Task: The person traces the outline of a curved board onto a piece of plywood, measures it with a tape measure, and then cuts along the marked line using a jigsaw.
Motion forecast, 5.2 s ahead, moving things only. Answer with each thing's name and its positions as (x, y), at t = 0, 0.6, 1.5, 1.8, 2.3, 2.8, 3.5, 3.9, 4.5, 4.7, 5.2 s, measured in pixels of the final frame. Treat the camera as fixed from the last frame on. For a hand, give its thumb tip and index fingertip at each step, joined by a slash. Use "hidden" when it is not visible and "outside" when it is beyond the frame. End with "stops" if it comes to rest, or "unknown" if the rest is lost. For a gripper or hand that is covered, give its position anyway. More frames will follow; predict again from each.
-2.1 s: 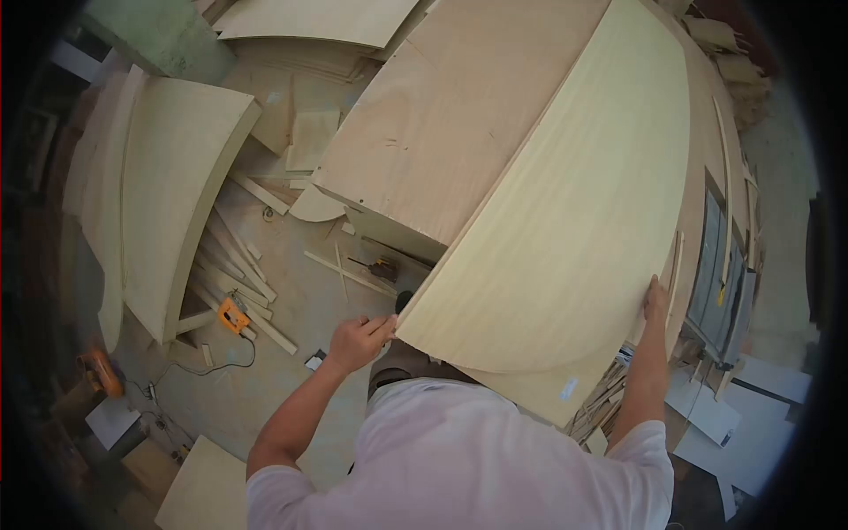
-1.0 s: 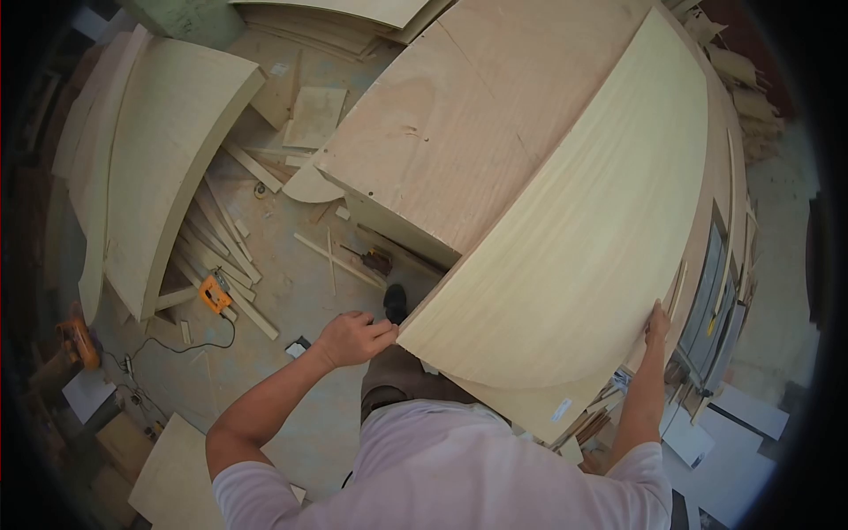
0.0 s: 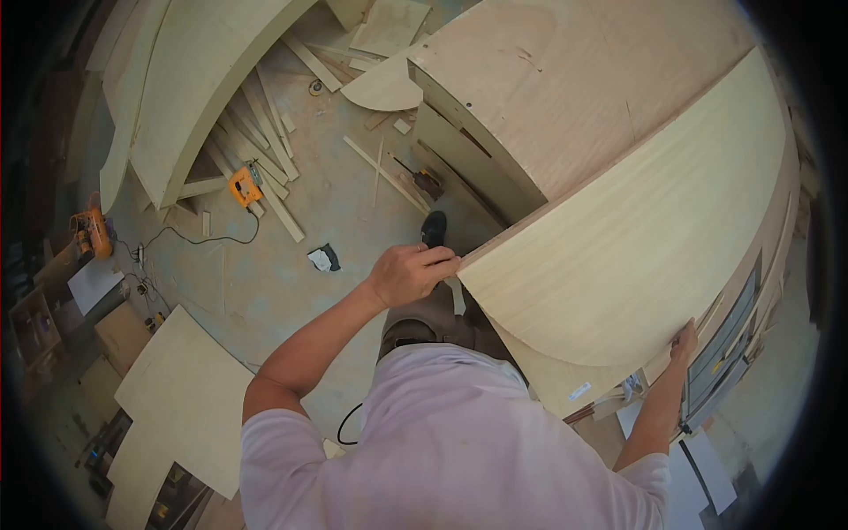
long curved plywood board: (656, 245) (660, 240) (669, 210) (661, 201) (660, 200) (659, 204) (674, 207) (668, 218) (654, 226) stops
yellow and black tape measure: (432, 296) (432, 295) (467, 312) (468, 309) (465, 312) (465, 312) (460, 305) (440, 292) (437, 291) stops
left hand: (446, 274)/(454, 266) (448, 277)/(456, 263) (471, 279)/(474, 256) (470, 275)/(470, 259) (465, 279)/(465, 269) (464, 281)/(463, 272) (472, 283)/(470, 256) (454, 278)/(461, 257) (450, 274)/(460, 260) stops
right hand: (693, 317)/(685, 322) (694, 320)/(686, 325) (694, 115)/(704, 125) (686, 39)/(689, 59) (667, 61)/(675, 79) (673, 65)/(677, 81) (685, 318)/(685, 331) (673, 333)/(662, 346) stops

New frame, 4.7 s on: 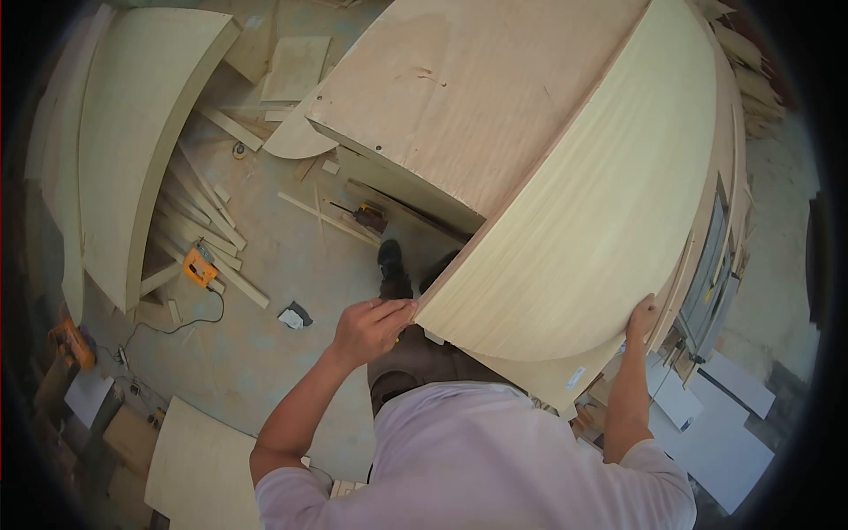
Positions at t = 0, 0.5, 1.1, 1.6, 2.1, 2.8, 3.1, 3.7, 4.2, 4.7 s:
long curved plywood board: (603, 199) (604, 202) (614, 187) (613, 183) (617, 181) (625, 161) (629, 150) (632, 132) stops
yellow and black tape measure: (399, 342) (396, 342) (407, 347) (406, 349) (403, 346) (491, 109) hidden hidden hidden hidden
short pencil: hidden hidden hidden hidden hidden (667, 287) (684, 241) (688, 231) stops
left hand: (408, 322)/(414, 306) (408, 320)/(411, 309) (424, 331)/(414, 314) (424, 330)/(414, 316) (423, 332)/(415, 315) (542, 93)/(527, 80) (615, 89)/(596, 86) (621, 62)/(599, 62) (617, 59)/(597, 63) (621, 66)/(600, 67)
right hand: (651, 292)/(642, 305) (650, 290)/(641, 304) (651, 292)/(645, 303) (651, 291)/(644, 302) (650, 292)/(643, 303) (667, 278)/(665, 283) (688, 237)/(682, 237) (690, 230)/(684, 233) stops

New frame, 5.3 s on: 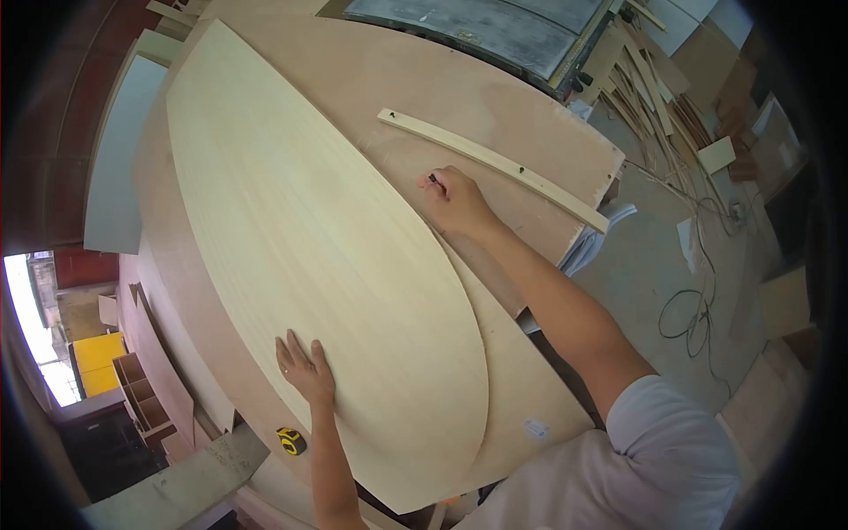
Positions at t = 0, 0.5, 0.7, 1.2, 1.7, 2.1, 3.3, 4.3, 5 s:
long curved plywood board: (318, 245) (318, 245) (318, 245) (318, 245) (318, 245) (318, 245) (318, 245) (324, 244) (317, 281)
yellow and black tape measure: (292, 441) (292, 441) (292, 441) (292, 441) (292, 441) (292, 441) (292, 441) (299, 447) (334, 491)
short pencil: (435, 180) (461, 246) (432, 196) (445, 217) (499, 399) (433, 514) (403, 526) hidden hidden
left hand: (315, 345)/(288, 334) (427, 414)/(386, 389) (427, 412)/(385, 388) (424, 413)/(385, 391) (422, 466)/(401, 449) (419, 474)/(404, 459) (420, 479)/(404, 462) (307, 445)/(288, 442) (319, 492)/(328, 483)
right hand: (427, 183)/(424, 188) (452, 254)/(455, 256) (425, 202)/(425, 207) (435, 220)/(431, 220) (496, 403)/(492, 396) (439, 513)/(433, 514) (407, 526)/(404, 526) (436, 283)/(458, 260) (360, 287)/(386, 266)

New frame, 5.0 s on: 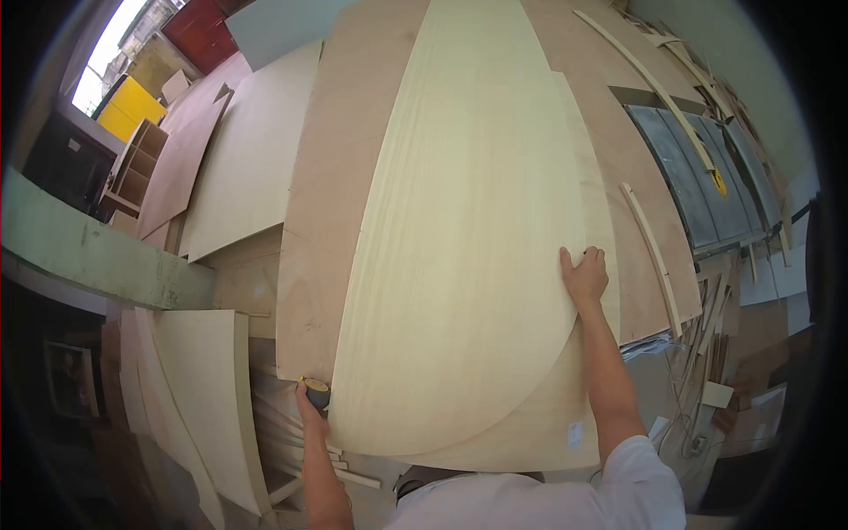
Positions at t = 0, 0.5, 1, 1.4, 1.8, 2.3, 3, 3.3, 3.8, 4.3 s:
long curved plywood board: (464, 225) (448, 252) (392, 354) (381, 435) (358, 491) (289, 502) (255, 482) (246, 475) (236, 452) (227, 394)
yellow and black tape measure: (317, 392) (294, 415) (263, 504) outside outside outside outside outside outside outside
left hand: (302, 382)/(314, 381) (293, 412)/(278, 411) (260, 504)/(249, 495) outside outside outside outside outside outside outside
right hand: (565, 252)/(586, 255) (550, 292)/(571, 292) (466, 468)/(492, 466) (472, 518)/(477, 509) outside outside (287, 518)/(298, 516) (270, 513)/(282, 512) outside unknown

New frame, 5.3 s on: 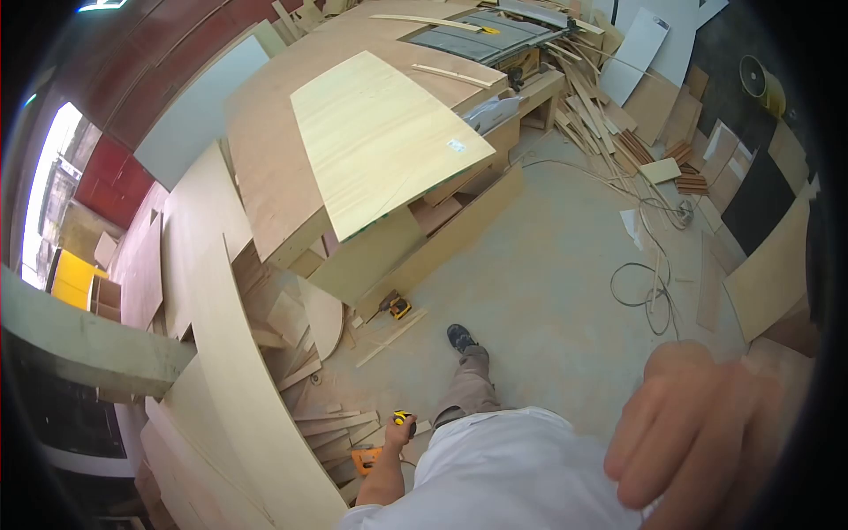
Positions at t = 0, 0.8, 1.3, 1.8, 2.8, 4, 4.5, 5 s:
rectangular plywood sheet with white sticker: (382, 136) (382, 136) (378, 143) (387, 162) (343, 219) (335, 218) (334, 218) (328, 212)
yellow and black tape measure: (403, 421) (381, 333) (355, 254) (277, 270) stops
left hand: (416, 416)/(402, 419) (374, 302)/(373, 314) (356, 207)/(329, 212) (385, 198)/(358, 192) (351, 311)/(358, 318) (344, 299)/(341, 326) stops
right hand: outside outside (465, 116)/(472, 126) (447, 116)/(451, 131) (386, 236)/(399, 240) (353, 172)/(350, 174) (368, 165)/(367, 170) (424, 193)/(425, 198)

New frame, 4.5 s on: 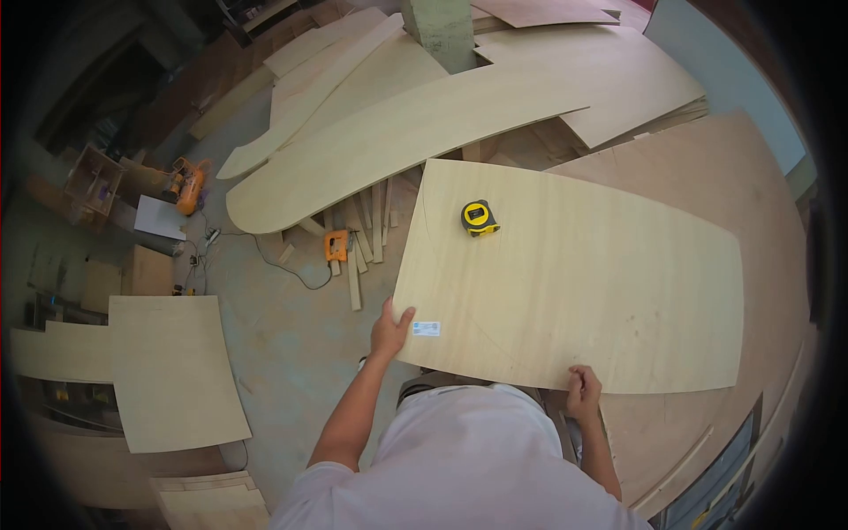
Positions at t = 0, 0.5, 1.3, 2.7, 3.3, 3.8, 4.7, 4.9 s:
rectangular plywood sheet with white sticker: (570, 278) (547, 277) (492, 295) (465, 297) (476, 292) (475, 289) (477, 282) (483, 282)
right hand: (576, 376)/(572, 372) (536, 413)/(532, 410) (526, 412)/(526, 411) (526, 422)/(525, 421) (529, 416)/(529, 412) (528, 410)/(532, 407) (520, 412)/(524, 407) (522, 412)/(525, 407)

